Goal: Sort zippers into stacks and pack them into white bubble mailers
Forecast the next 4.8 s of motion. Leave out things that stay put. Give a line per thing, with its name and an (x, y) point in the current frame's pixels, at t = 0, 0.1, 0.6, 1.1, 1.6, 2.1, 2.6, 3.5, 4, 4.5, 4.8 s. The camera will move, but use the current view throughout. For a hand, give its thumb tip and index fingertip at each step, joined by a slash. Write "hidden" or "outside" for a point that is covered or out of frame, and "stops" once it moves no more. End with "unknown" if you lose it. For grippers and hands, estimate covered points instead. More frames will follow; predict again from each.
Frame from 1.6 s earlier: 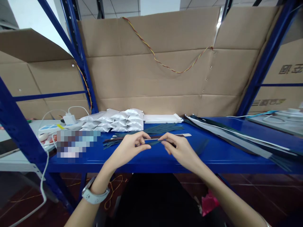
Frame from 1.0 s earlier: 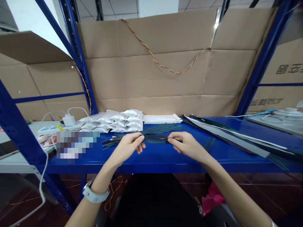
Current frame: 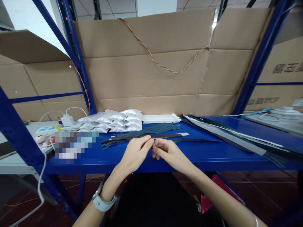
dark teal zipper: (187, 141) (187, 140) (175, 142) (141, 136) (127, 149) (128, 149) (171, 128) (155, 153) stops
dark brown zipper: (154, 137) (154, 137) (154, 137) (154, 137) (154, 137) (154, 137) (154, 137) (154, 137) (159, 142) (172, 146) (175, 149)
left hand: (153, 139)/(147, 151) (159, 145)/(150, 152) (134, 129)/(127, 141) unknown
right hand: (152, 148)/(155, 152) (155, 148)/(157, 152) (164, 143)/(166, 147) (190, 139)/(192, 142) (166, 136)/(169, 150) (163, 138)/(168, 150) (227, 113)/(235, 119) (198, 135)/(200, 138) (159, 147)/(158, 142) (159, 144)/(162, 154) (158, 144)/(157, 143)

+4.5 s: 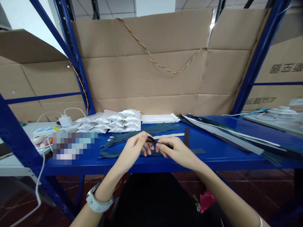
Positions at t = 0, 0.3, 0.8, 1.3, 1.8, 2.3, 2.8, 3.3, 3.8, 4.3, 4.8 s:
dark brown zipper: (170, 146) (173, 149) (179, 145) (163, 140) (142, 139) (140, 149) (124, 147) (159, 129) (155, 153) stops
left hand: (148, 133)/(153, 142) (149, 137)/(145, 148) (151, 140)/(149, 147) (135, 131)/(133, 139) (97, 125)/(94, 131) (146, 139)/(144, 147) (152, 151)/(152, 154) (109, 134)/(108, 140) (108, 140)/(102, 149) (115, 141)/(116, 144) (126, 130)/(127, 132)
right hand: (158, 145)/(160, 155) (157, 144)/(156, 143) (153, 146)/(155, 153) (164, 139)/(163, 143) (187, 135)/(189, 138) (166, 134)/(165, 147) (159, 142)/(164, 156) (206, 118)/(210, 127) (199, 129)/(206, 138) (191, 132)/(194, 137) (167, 138)/(167, 143)

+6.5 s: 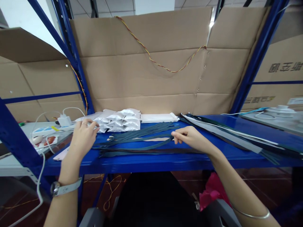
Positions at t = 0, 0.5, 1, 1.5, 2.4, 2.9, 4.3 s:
dark teal zipper: (130, 145) (126, 150) (126, 149) (159, 161) (164, 164) (183, 125) (152, 152)
right hand: (171, 135)/(176, 145) (160, 139)/(165, 156) (159, 135)/(170, 151) (181, 121)/(193, 140) (159, 143)/(169, 152) (226, 108)/(222, 118) (194, 130)/(198, 132)

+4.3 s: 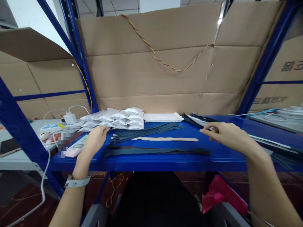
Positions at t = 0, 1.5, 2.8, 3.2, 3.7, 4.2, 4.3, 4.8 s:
dark teal zipper: hidden (139, 124) (135, 143) (124, 143) (139, 136) (153, 136) (154, 150) (156, 150)
left hand: (109, 130)/(109, 135) (87, 118)/(86, 126) (157, 144)/(153, 148) (154, 142)/(149, 147) (135, 136)/(131, 139) (101, 141)/(95, 145) (104, 146)/(99, 153) (115, 141)/(117, 143)
right hand: (201, 130)/(205, 133) (192, 126)/(193, 129) (160, 142)/(167, 141) (160, 142)/(161, 145) (170, 136)/(173, 139) (203, 129)/(204, 130) (201, 136)/(202, 137) (196, 135)/(195, 124)

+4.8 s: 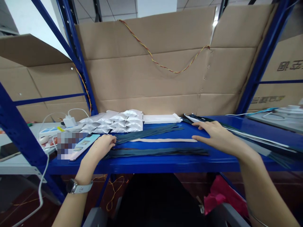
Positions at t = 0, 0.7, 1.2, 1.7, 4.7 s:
dark teal zipper: hidden (168, 136) (154, 134) (137, 139) (156, 152)
left hand: (114, 144)/(116, 145) (145, 136)/(148, 134) (126, 128)/(126, 128) unknown
right hand: (194, 136)/(193, 125) (157, 147)/(156, 151) (170, 137)/(172, 140) (182, 138)/(187, 143) unknown

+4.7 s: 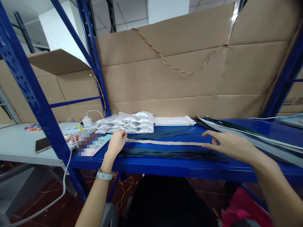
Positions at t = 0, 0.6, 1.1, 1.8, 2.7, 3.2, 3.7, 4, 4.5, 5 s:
dark teal zipper: hidden (194, 140) (154, 129) (141, 143) (168, 130) (168, 152) hidden hidden hidden hidden
beige zipper: (166, 143) (166, 143) (166, 143) (166, 143) (166, 143) (166, 143) (166, 142) (188, 140) stops
left hand: (126, 136)/(127, 137) (167, 143)/(171, 143) unknown

